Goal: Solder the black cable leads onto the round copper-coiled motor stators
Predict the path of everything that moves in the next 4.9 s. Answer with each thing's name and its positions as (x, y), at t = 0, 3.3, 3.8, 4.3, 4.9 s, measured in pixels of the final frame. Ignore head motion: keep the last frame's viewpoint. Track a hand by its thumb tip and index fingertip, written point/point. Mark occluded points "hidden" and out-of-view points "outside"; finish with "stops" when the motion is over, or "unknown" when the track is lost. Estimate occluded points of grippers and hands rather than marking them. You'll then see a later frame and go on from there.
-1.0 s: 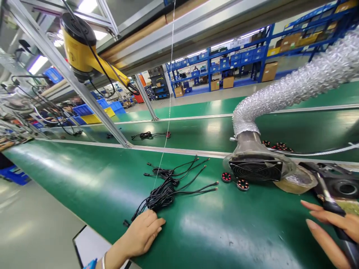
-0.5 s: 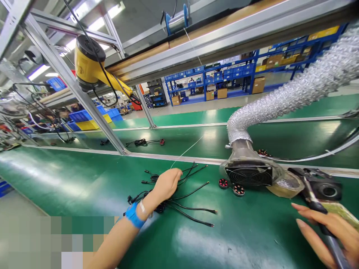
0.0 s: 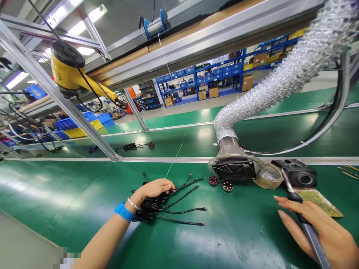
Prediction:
soldering iron: (300, 211) hidden hidden (323, 213) outside
bundle of black cables: (153, 205) (142, 207) stops
thin solder wire: (177, 155) hidden hidden (247, 179) (189, 116)
left hand: (174, 185)/(175, 193) (215, 205)/(219, 197) (206, 150)/(203, 146) (212, 184)/(210, 178) (255, 261)/(265, 246)

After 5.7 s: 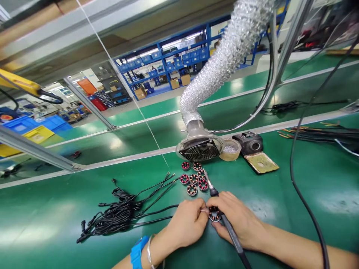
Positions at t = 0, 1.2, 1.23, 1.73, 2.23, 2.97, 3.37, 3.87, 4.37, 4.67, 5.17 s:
soldering iron: (222, 214) (228, 219) (229, 219) (227, 216) (227, 215) (229, 207) (230, 202) (240, 210) (235, 208) stops
black cable with leads: hidden hidden hidden hidden hidden (141, 220) (154, 236) (148, 235) (147, 239) stops
copper-coiled motor stator: (215, 214) (216, 214) (216, 214) (216, 213) (217, 213) (220, 207) (222, 204) (219, 203) stops
left hand: (207, 209)/(205, 219) (213, 214)/(208, 222) (214, 215)/(209, 223) (207, 209)/(207, 215) (217, 213)/(209, 221) (186, 227)/(188, 228) (182, 225)/(181, 232) (214, 209)/(213, 220) (216, 208)/(214, 223) (210, 203)/(210, 216) (213, 205)/(215, 216)
right hand: (220, 219)/(210, 210) (224, 221)/(214, 207) (225, 221)/(214, 207) stops

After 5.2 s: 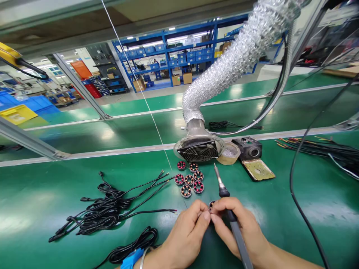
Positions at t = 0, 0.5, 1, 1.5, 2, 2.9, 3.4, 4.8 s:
soldering iron: (232, 217) (226, 219) (228, 220) (229, 212) (259, 203) (257, 217) (261, 218) (227, 214)
black cable with leads: (135, 246) (130, 248) (130, 246) (130, 244) (132, 240) (134, 238) stops
copper-coiled motor stator: (213, 206) (207, 213) (212, 208) (214, 209) (216, 208) (216, 208) (216, 208) (214, 205)
left hand: (209, 211)/(209, 222) (207, 218)/(204, 227) (206, 216)/(204, 224) (205, 204)/(201, 210) (204, 201)/(202, 207) (205, 200)/(202, 208) (205, 200)/(202, 208) (203, 203)/(202, 211)
right hand: (215, 215)/(215, 212) (214, 218)/(210, 214) (218, 215)/(208, 211) (220, 208)/(209, 199) (240, 201)/(235, 195) (239, 215)/(230, 208) (243, 215)/(232, 207) (216, 207)/(206, 201)

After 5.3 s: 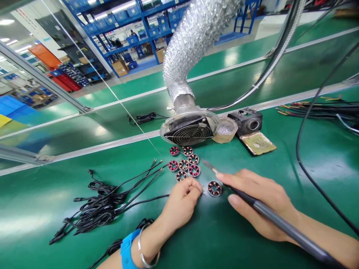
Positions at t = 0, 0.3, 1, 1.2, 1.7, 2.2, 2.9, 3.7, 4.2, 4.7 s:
soldering iron: (255, 204) (267, 216) (268, 218) (272, 217) (235, 203) (229, 207) (233, 204) (234, 202) (268, 207) (266, 210)
left hand: (200, 189)/(199, 196) (201, 189)/(200, 196) (200, 189)/(201, 197) (200, 189)/(200, 197) (202, 188)/(200, 198) (202, 194)/(203, 202) (208, 196)/(204, 203) (207, 191)/(200, 201) stops
right hand: (233, 196)/(218, 181) (248, 213)/(229, 204) (248, 216)/(231, 205) (251, 214)/(232, 203) (219, 192)/(209, 190) (217, 198)/(205, 199) (220, 199)/(209, 196) (223, 196)/(208, 191) (250, 208)/(238, 205) (246, 209)/(236, 208)

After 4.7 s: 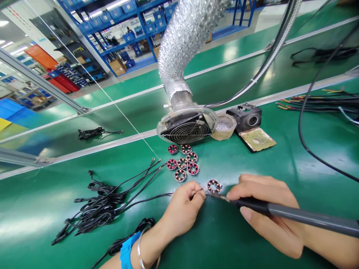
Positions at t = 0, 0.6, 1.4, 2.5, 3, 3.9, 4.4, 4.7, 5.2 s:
soldering iron: (265, 208) (271, 210) (261, 153) (224, 201) (229, 200) (227, 191) (227, 194) (227, 198) (226, 199)
black cable with leads: (132, 235) (132, 234) (130, 236) (133, 237) (166, 245) stops
copper-coiled motor stator: (181, 175) (181, 175) (181, 175) (181, 175) (186, 181) (208, 193) (209, 191) (209, 195) (208, 196)
left hand: (206, 190)/(200, 200) (206, 191)/(200, 200) (200, 189)/(198, 198) (215, 232)/(216, 212) (182, 187)/(190, 186) (191, 188)/(189, 199) (200, 193)/(190, 200) (199, 190)/(194, 200) (199, 192)/(193, 202)
right hand: (245, 207)/(234, 207) (251, 208)/(238, 205) (242, 144)/(238, 133) (217, 199)/(210, 204) (219, 208)/(210, 199) (214, 199)/(208, 187) (213, 198)/(208, 189) (213, 201)/(207, 193) (213, 202)/(207, 194)

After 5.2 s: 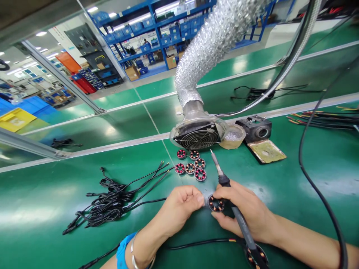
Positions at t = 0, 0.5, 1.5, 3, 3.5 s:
soldering iron: (234, 207) (235, 203) (229, 207) (232, 196) (243, 204)
black cable with leads: hidden hidden hidden (40, 252) (144, 212)
copper-coiled motor stator: (216, 203) (216, 199) (215, 202) (221, 198) (222, 196)
left hand: (209, 197)/(201, 207) (213, 208)/(205, 213) (209, 200)/(204, 208) outside/(3, 252) (211, 203)/(204, 204)
right hand: (220, 209)/(215, 200) (217, 207)/(216, 196) (220, 208)/(213, 201) (221, 201)/(216, 188) (225, 202)/(221, 197)

